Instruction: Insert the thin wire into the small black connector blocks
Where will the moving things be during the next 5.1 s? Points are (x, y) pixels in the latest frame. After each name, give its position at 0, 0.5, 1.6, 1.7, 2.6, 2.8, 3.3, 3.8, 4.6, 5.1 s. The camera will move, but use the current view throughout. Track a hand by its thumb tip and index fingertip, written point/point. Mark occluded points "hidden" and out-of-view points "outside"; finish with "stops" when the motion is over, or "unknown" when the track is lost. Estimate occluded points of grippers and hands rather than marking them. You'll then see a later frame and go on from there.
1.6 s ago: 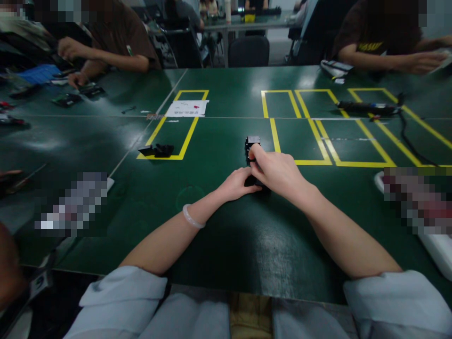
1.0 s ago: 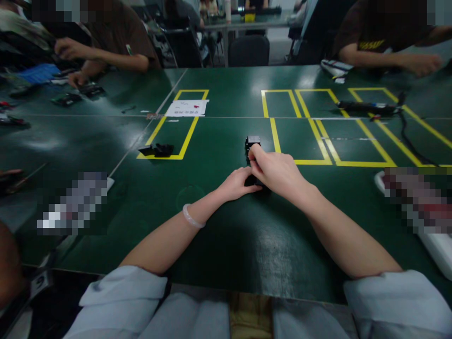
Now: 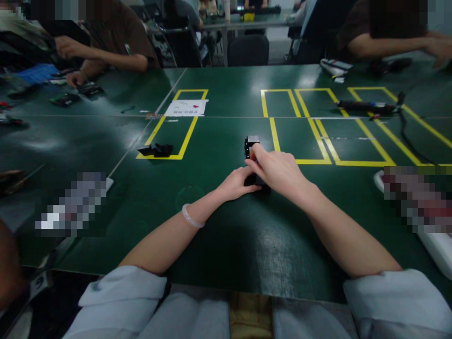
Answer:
right hand: (248, 161)/(253, 158) (253, 160)/(253, 156) stops

